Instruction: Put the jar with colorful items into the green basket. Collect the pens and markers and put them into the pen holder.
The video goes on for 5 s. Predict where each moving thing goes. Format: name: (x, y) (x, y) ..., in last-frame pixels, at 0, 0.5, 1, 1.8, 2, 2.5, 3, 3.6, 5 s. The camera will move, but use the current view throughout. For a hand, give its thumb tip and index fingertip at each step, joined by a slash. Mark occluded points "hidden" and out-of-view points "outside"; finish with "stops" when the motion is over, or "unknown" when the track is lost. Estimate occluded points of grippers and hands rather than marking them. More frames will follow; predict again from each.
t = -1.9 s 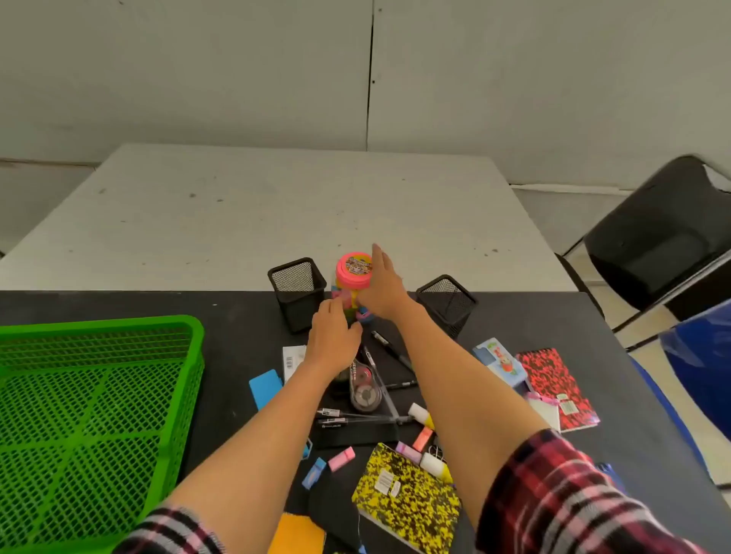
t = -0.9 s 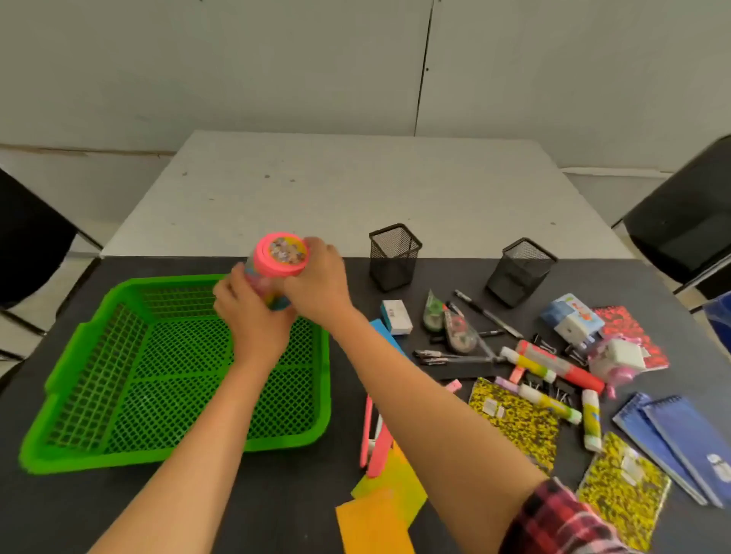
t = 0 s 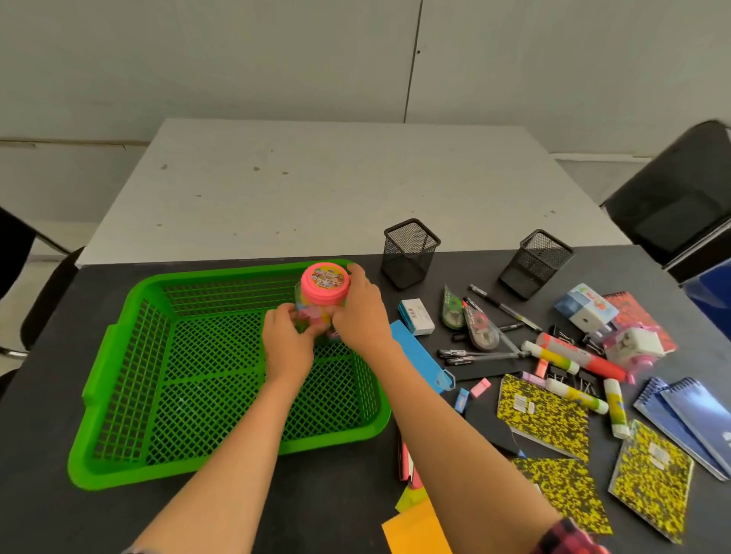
bunch of black pens: (474, 356) (474, 356) (474, 356) (469, 352) (470, 353) (509, 314) (481, 318) (471, 326) (443, 222)
left hand: (325, 322)/(297, 306) (350, 321)/(305, 284) (470, 327)/(466, 326) (465, 342)/(468, 342) (455, 342)/(455, 341) (496, 317)/(490, 330) (476, 301)/(484, 305) (463, 295)/(468, 307) (419, 241)/(384, 226)
right hand: (336, 309)/(345, 267) (403, 292)/(413, 266) (508, 315)/(504, 320) (498, 360)/(498, 346) (494, 364)/(496, 348) (537, 316)/(564, 320) (486, 339)/(488, 346) (531, 299)/(528, 300) (424, 219)/(418, 237)

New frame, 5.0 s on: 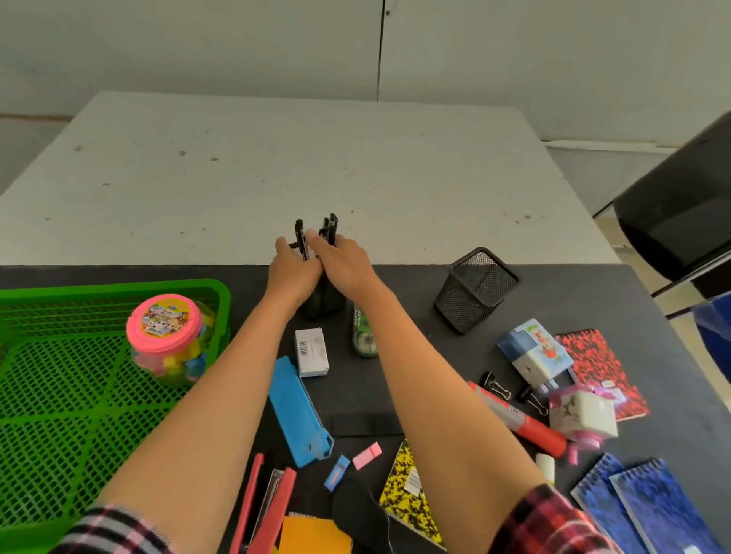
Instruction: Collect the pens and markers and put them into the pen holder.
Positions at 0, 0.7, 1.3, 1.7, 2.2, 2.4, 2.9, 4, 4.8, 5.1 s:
bunch of black pens: (319, 242) (337, 271) stops
thick marker with red cap: (520, 421) (535, 429) (324, 290) (319, 263) (315, 286) stops
yellow and white glue stick: (507, 486) (507, 486) (507, 486) (463, 390) (389, 269) (348, 279) (345, 316) stops
yellow and white glue stick: (483, 483) (483, 483) (483, 483) (483, 483) (483, 483) (483, 483) (483, 483) (362, 472) (329, 282) (330, 279)
yellow and white glue stick: (546, 468) (546, 468) (546, 468) (546, 468) (546, 468) (546, 468) (546, 468) (460, 448) (371, 273) (356, 264)
left hand: (317, 258)/(281, 234) (331, 308)/(293, 295) (331, 272)/(329, 269) (337, 265)/(318, 245) (329, 287)/(290, 249) (324, 289)/(303, 265) (375, 394)/(362, 357) (372, 446)/(372, 417) (330, 269)/(325, 241) (323, 267)/(329, 237)
right hand: (311, 232)/(315, 252) (477, 397)/(485, 384) (359, 351)/(378, 318) (469, 398)/(477, 379) (383, 268)/(394, 228) (346, 285)/(340, 256) (498, 430)/(513, 418) (462, 433)/(455, 411) (377, 266)/(376, 238) (365, 265)/(356, 240)

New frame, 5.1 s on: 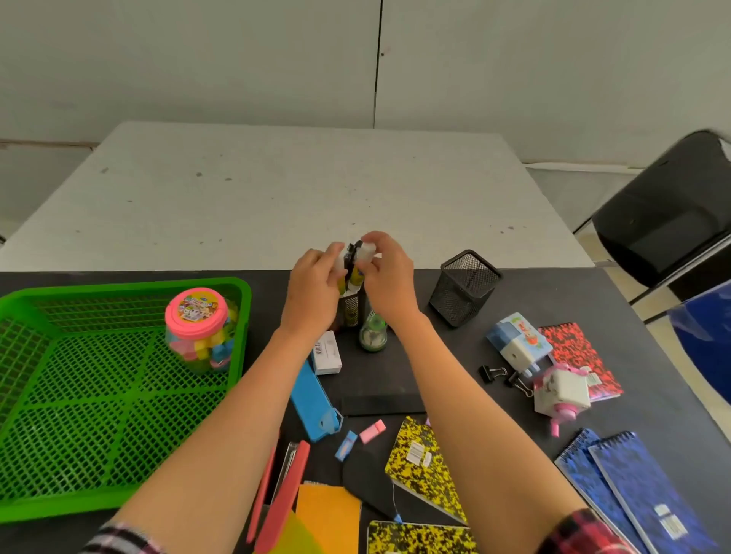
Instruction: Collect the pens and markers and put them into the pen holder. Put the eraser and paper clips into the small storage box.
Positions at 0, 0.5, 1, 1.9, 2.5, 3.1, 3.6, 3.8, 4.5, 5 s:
black mesh pen holder: (348, 299) (348, 299) (340, 285) (104, 348) (128, 333) (138, 334) stops
yellow and white glue stick: (361, 263) (350, 287) hidden hidden hidden hidden hidden hidden hidden hidden
purple eraser: (438, 426) (438, 426) (438, 426) (438, 426) (438, 426) (438, 426) (438, 426) (434, 423) (373, 411) (324, 421)
orange eraser: (449, 412) (449, 412) (449, 412) (449, 412) (449, 412) hidden hidden hidden (375, 395) (341, 404)
pink eraser: (372, 431) (372, 431) (372, 431) (372, 431) (372, 431) (372, 431) hidden hidden hidden (365, 404)
left hand: (334, 262)/(339, 238) (343, 297)/(341, 282) (308, 269)/(317, 282) (68, 340)/(90, 330) (91, 312)/(115, 316) (310, 361)/(307, 333) (380, 405)/(377, 397) (387, 413)/(376, 395) (380, 363)/(397, 370) (336, 374)/(346, 391)
right hand: (369, 262)/(361, 241) (356, 280)/(352, 278) (364, 274)/(371, 279) (116, 326)/(125, 329) (130, 344)/(138, 327) (418, 391)/(431, 374) (450, 396)/(457, 372) (431, 407)/(439, 389) (397, 367)/(386, 351) (366, 407)/(364, 393)

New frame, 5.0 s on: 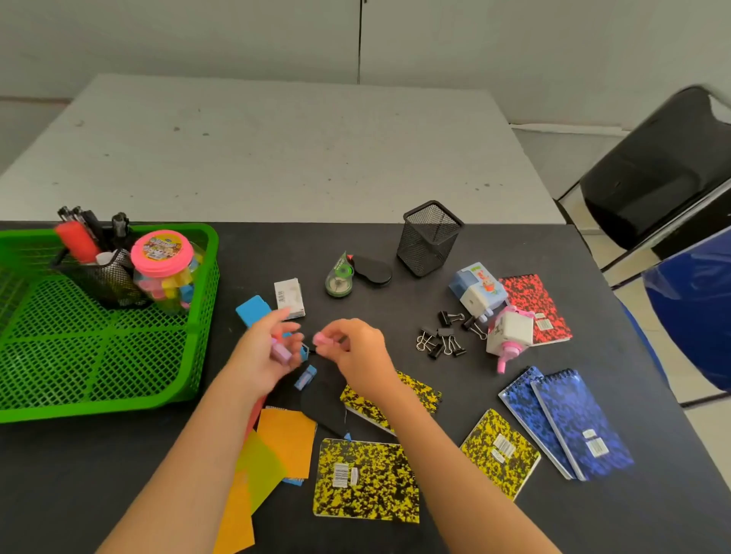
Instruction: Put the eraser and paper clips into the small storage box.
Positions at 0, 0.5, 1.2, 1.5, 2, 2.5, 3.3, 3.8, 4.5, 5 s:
purple eraser: (280, 351) (261, 356) hidden hidden hidden hidden hidden hidden hidden hidden
orange eraser: (297, 337) (264, 344) (345, 295) (374, 277) (416, 252) (416, 252) (416, 252) hidden hidden hidden
pink eraser: (322, 339) (262, 335) (348, 293) (379, 278) (426, 255) (426, 255) (426, 255) (426, 255) hidden hidden
blue eraser: (305, 377) (301, 376) (421, 214) (444, 202) (441, 255) (441, 255) (441, 255) (441, 255) hidden hidden
bunch of black binder clips: (440, 342) (440, 342) (440, 342) (440, 342) (440, 342) (438, 339) (488, 280) (467, 223) (434, 256) (434, 256)
left hand: (295, 311)/(304, 327) (272, 316)/(280, 319) (419, 199)/(434, 206) (431, 188)/(446, 205) (413, 219)/(401, 233) (396, 302)/(403, 303) (457, 320)/(458, 321) (426, 210)/(417, 213) (421, 230)/(406, 213) (421, 229)/(403, 213)
right hand: (321, 341)/(321, 330) (294, 382)/(311, 355) (418, 228)/(412, 205) (446, 218)/(442, 223) (463, 239)/(459, 236) (405, 356)/(427, 349) (475, 271)/(475, 282) (463, 208)/(474, 217) (426, 212)/(419, 215) (437, 292)/(440, 288)

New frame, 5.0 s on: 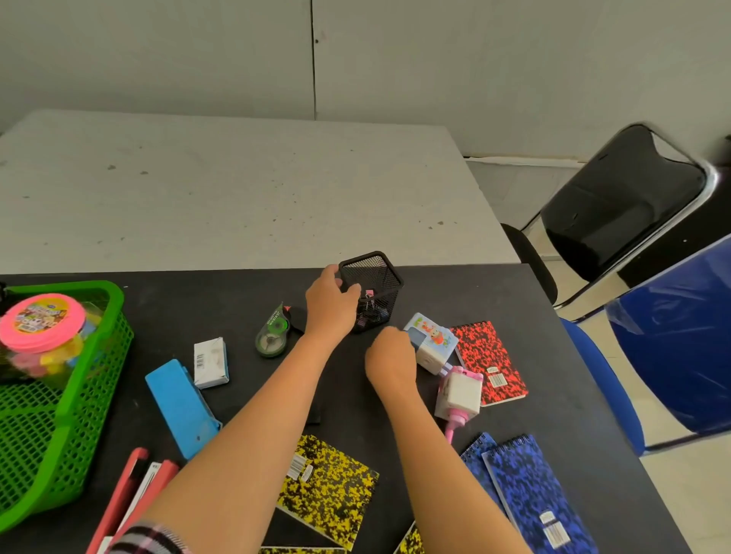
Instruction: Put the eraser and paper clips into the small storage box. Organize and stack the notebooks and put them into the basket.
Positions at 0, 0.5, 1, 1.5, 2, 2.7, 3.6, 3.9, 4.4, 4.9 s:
black mesh pen holder: (371, 291) (366, 291) (361, 291) outside outside outside stops
yellow speckled notebook: (327, 489) (327, 489) (327, 489) (327, 489) (327, 489) (327, 489) (327, 489) (327, 489) (332, 423) (318, 439)
yellow speckled notebook: outside outside outside outside outside outside (319, 527) (245, 453) (231, 457) (242, 495)
left hand: (356, 281)/(339, 262) (353, 279)/(341, 265) (338, 282)/(340, 302) (10, 288)/(2, 325) outside outside outside/(269, 492) (252, 470)/(260, 448) (221, 464)/(233, 432) (253, 449)/(282, 452)
right hand: (378, 348)/(384, 342) (393, 266)/(396, 269) (396, 279)/(394, 295) (61, 301)/(89, 337) outside outside (288, 526)/(310, 507) (303, 477)/(327, 439) (380, 458)/(352, 444) (328, 475)/(347, 411)

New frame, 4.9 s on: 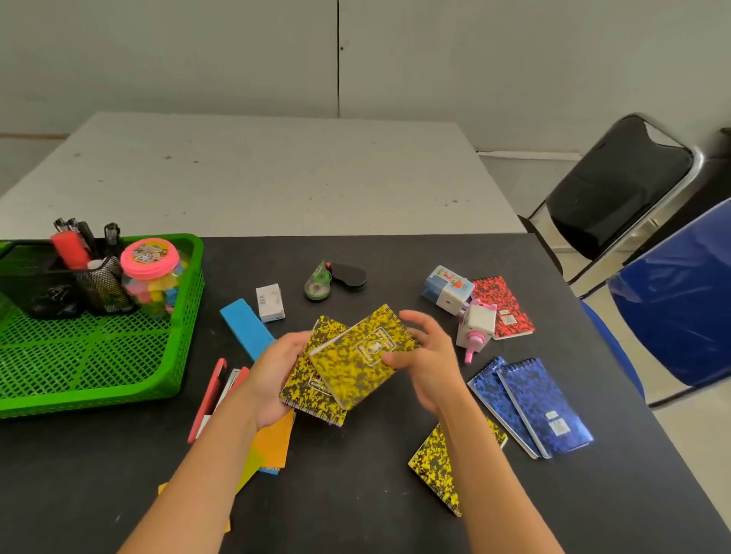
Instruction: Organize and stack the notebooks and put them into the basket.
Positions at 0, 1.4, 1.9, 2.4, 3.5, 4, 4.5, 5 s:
yellow speckled notebook: (363, 355) (375, 400) (365, 340) hidden hidden hidden (370, 311) (362, 325)
yellow speckled notebook: (311, 383) hidden hidden hidden hidden hidden (367, 302) (357, 316)
yellow speckled notebook: (448, 460) (470, 323) (405, 368) (389, 377) (390, 419) (395, 418) (375, 317) (365, 332)
pair of blue spiral notebooks: (531, 407) (531, 407) (531, 407) (532, 414) (389, 371) (379, 377) (378, 322) (363, 342)
red speckled notebook: (503, 306) (503, 306) (503, 306) (503, 306) (489, 302) (400, 301) (383, 357) (370, 377)
left hand: (321, 343)/(343, 347) (368, 356)/(371, 369) (388, 355)/(390, 347) (382, 355)/(370, 342) (392, 353)/(372, 356) (360, 316)/(394, 339) (387, 351)/(371, 316) (389, 361)/(369, 323)
right hand: (379, 361)/(392, 315) (427, 328)/(523, 300) (440, 401)/(439, 359) (491, 390)/(496, 369) (491, 325)/(512, 330) (408, 338)/(407, 351) (383, 361)/(397, 309) (370, 379)/(367, 336)

